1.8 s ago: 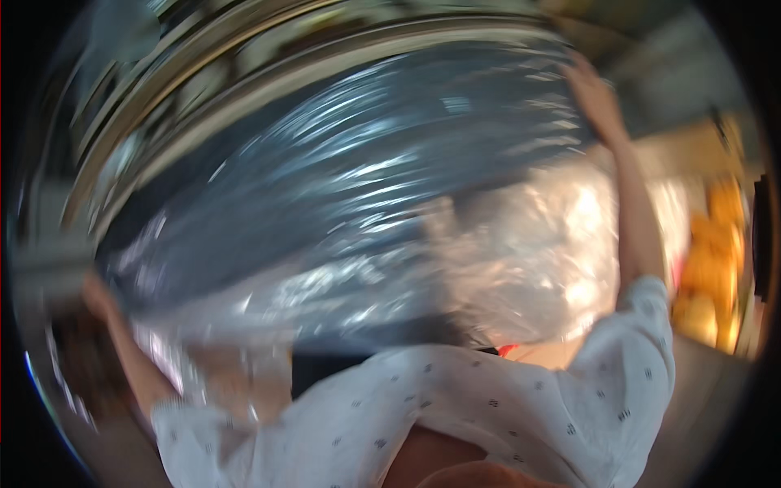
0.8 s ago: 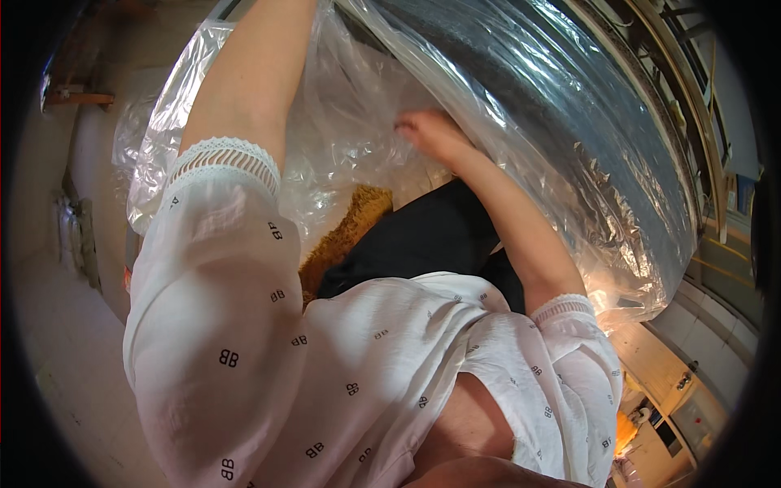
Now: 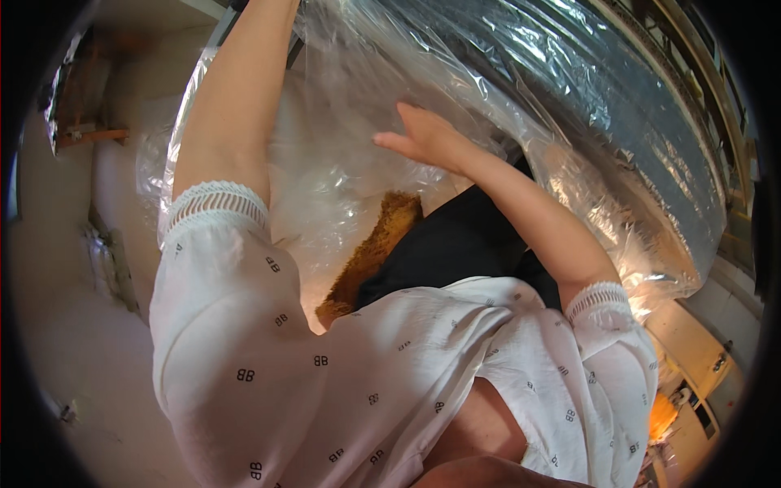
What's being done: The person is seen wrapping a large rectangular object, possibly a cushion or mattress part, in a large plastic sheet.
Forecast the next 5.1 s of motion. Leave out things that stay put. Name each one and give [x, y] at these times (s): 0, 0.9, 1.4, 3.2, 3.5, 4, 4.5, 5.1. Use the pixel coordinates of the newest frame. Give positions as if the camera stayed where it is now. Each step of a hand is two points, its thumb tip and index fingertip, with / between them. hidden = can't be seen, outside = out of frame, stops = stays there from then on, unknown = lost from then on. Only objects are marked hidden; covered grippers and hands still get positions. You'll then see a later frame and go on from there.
large clear plastic sheet: [500, 116] [518, 151] [520, 149] [571, 188] [637, 290] [528, 162] [507, 165] [585, 208]
right hand: [387, 133]/[398, 110] [457, 162]/[460, 151] [446, 150]/[449, 138] [633, 307]/[629, 289] [661, 410]/[669, 411] [664, 299]/[680, 291] [697, 287]/[715, 294] [677, 287]/[686, 287]

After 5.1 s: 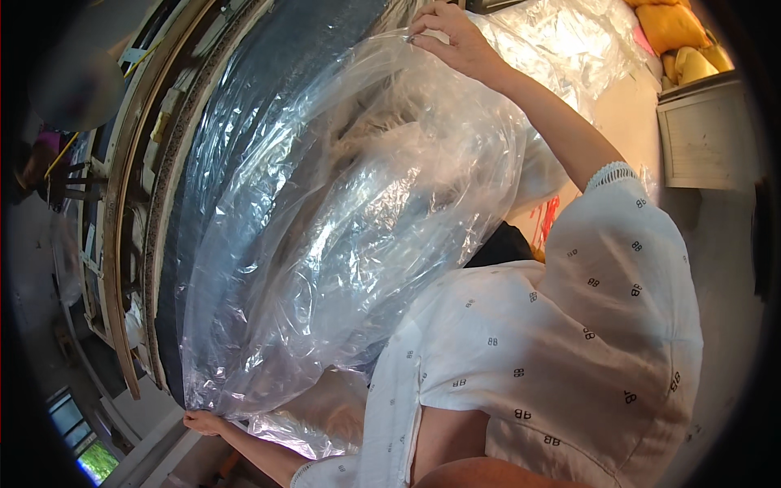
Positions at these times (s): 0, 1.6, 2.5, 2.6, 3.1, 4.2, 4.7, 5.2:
large clear plastic sheet: [342, 213] [266, 297] [271, 263] [267, 261] [264, 270] [352, 208] [358, 198] [381, 156]
left hand: [184, 413]/[185, 414] [208, 467]/[199, 458] [155, 366]/[156, 372] [158, 375]/[160, 380] [164, 384]/[173, 388] [186, 225]/[184, 228] [184, 236]/[183, 243] [186, 239]/[184, 242]
right hand: [421, 42]/[418, 21] outside outside outside outside [464, 134]/[461, 116] [448, 114]/[442, 110] [488, 22]/[481, 41]

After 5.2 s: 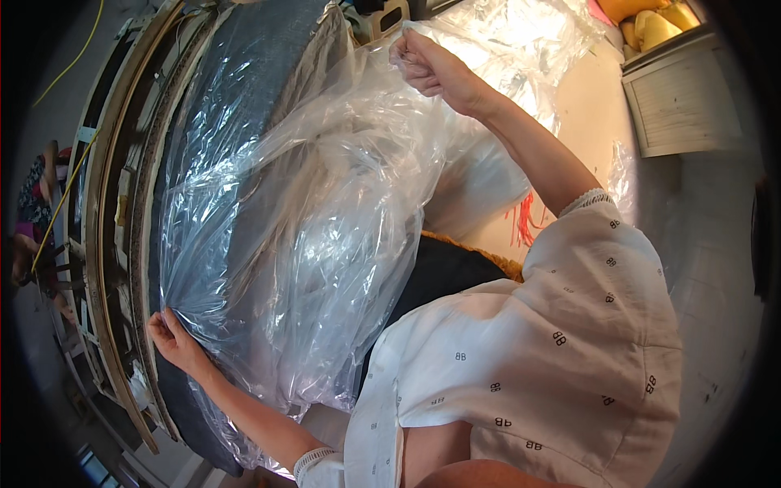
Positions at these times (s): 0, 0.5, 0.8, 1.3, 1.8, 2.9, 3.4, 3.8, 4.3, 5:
large clear plastic sheet: [317, 213] [252, 302] [228, 368] [257, 369] [252, 369] [246, 363] [252, 273] [246, 261] [241, 261] [230, 311]
left hand: [166, 312]/[166, 314] [156, 367]/[151, 369] [253, 307]/[238, 303] [241, 356]/[221, 342] [250, 325]/[209, 301] [160, 329]/[170, 323] [133, 256]/[135, 257] [131, 248]/[141, 258] [135, 247]/[148, 259] [153, 314]/[159, 307]
right hand: [407, 39]/[402, 62] [276, 177]/[271, 184] [213, 277]/[206, 287] [200, 300]/[194, 289] [197, 321]/[173, 308] [119, 243]/[119, 239] [138, 172]/[144, 163] [148, 157]/[149, 143] [138, 134]/[154, 122] [144, 229]/[155, 218]

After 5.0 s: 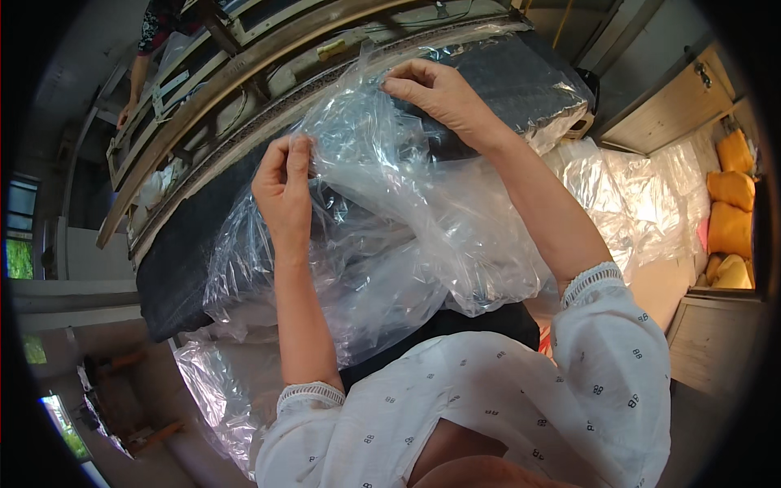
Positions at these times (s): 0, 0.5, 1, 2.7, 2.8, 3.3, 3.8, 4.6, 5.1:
large clear plastic sheet: [378, 213] [393, 227] [378, 207] [433, 216] [406, 204] [456, 182] [429, 186] [391, 253] [384, 251]
left hand: [305, 142]/[313, 145] [295, 170]/[303, 170] [314, 106]/[310, 114] [435, 193]/[436, 182] [451, 208]/[453, 193] [295, 153]/[291, 154] [265, 248]/[255, 246] [264, 382]/[254, 384] [277, 353]/[281, 358]
right hand: [388, 84]/[385, 88] [390, 82]/[374, 61] [395, 48]/[400, 46] [508, 56]/[476, 78] [570, 54]/[548, 59] [581, 60]/[581, 63] [481, 55]/[483, 49] [385, 93]/[403, 87] [353, 103]/[358, 93]

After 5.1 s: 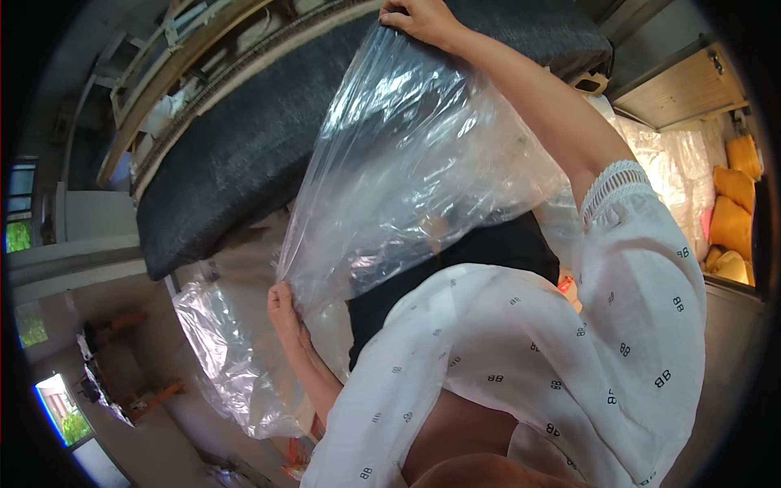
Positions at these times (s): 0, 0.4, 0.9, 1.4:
large clear plastic sheet: [409, 165] [363, 141] [359, 129] [353, 118]
left hand: [283, 286]/[287, 291] [164, 169]/[166, 168] [180, 112]/[180, 119] [176, 120]/[176, 133]
right hand: [386, 19]/[391, 13] outside outside outside

